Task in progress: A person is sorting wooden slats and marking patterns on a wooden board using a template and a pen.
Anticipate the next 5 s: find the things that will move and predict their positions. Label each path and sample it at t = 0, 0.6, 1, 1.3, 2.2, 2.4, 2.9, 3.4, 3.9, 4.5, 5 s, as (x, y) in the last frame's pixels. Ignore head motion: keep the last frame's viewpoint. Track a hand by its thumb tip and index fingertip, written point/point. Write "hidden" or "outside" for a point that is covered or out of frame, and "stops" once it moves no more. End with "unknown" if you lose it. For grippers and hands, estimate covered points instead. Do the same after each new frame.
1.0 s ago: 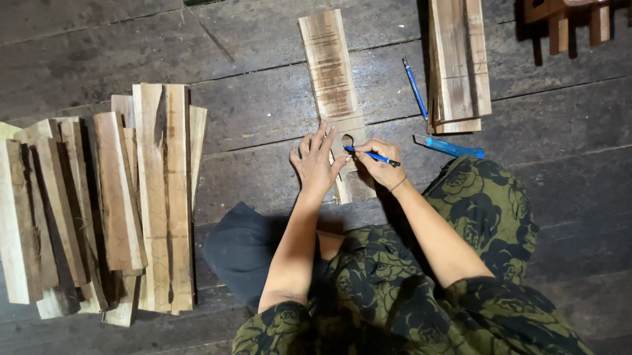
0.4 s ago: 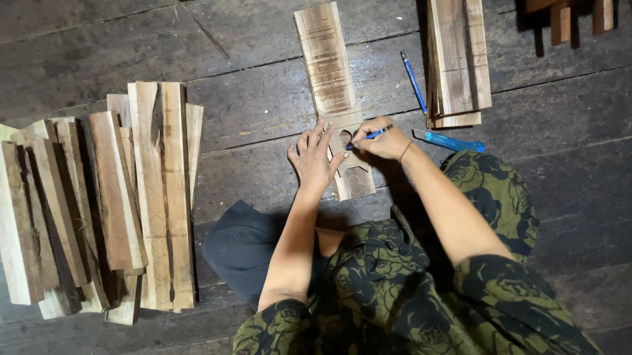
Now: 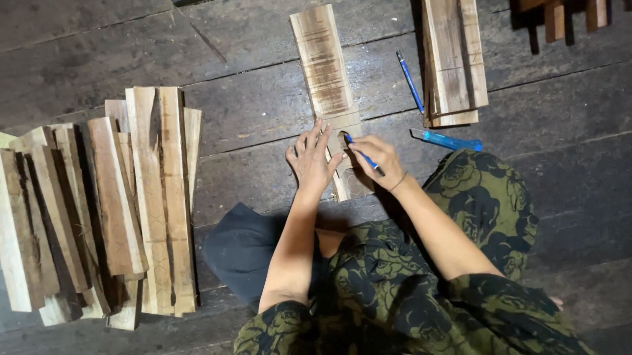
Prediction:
wooden board with dark stripes: (331, 102) (331, 102) (331, 102) (331, 102) (331, 102) (331, 102) (331, 102) (331, 102) (331, 102) (333, 105) (343, 142)
cardboard template with cutout: (346, 141) (346, 141) (346, 142) (348, 143) (348, 143) (346, 144) (347, 146) (346, 144) (348, 144) (407, 128) (396, 135)
blue pen: (363, 155) (343, 143) (337, 140) (342, 146) (313, 165) (322, 151) (345, 114) (361, 121) (348, 161) (406, 145) (395, 146)
left hand: (343, 159)/(329, 130) (334, 157)/(329, 130) (331, 152)/(330, 127) (331, 150)/(330, 129) (335, 156)/(330, 129) (336, 161)/(326, 136) (344, 159)/(329, 131) (343, 158)/(329, 130) (315, 154)/(308, 132) (367, 164)/(333, 137) (376, 204)/(337, 179)
right hand: (353, 151)/(348, 148) (335, 153)/(336, 153) (325, 153)/(325, 146) (330, 159)/(331, 156) (323, 155)/(326, 146) (326, 146)/(326, 139) (339, 132)/(343, 134) (348, 128)/(347, 126) (356, 173)/(354, 153) (397, 162)/(404, 138) (389, 166)/(392, 144)

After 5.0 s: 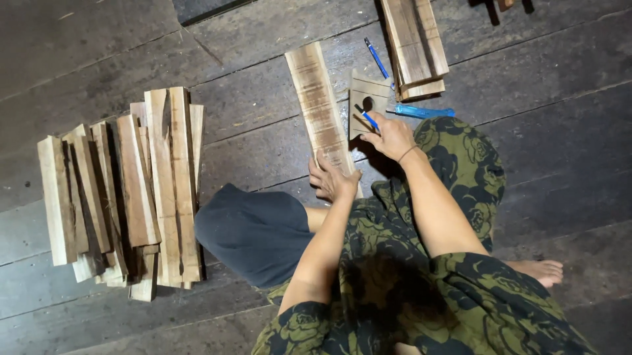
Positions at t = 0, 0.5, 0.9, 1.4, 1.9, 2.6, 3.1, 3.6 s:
cardboard template with cutout: (368, 107) (330, 133) (330, 138) (332, 145) (329, 142) stops
blue pen: (368, 118) (329, 148) (347, 140) (350, 155) (347, 151) (346, 150) (378, 122) (347, 150)
left hand: (357, 175)/(319, 152) (322, 169)/(303, 145) (325, 157)/(312, 142) (333, 173)/(322, 158) (333, 170)/(319, 154) (332, 169)/(318, 151) (329, 158)/(314, 138) (333, 162)/(318, 135)
right hand: (365, 137)/(366, 117) (337, 160)/(334, 141) (349, 162)/(354, 141) (357, 169)/(360, 161) (354, 167)/(356, 157) (353, 166)/(357, 157) (361, 124)/(365, 136) (335, 144)/(329, 140)

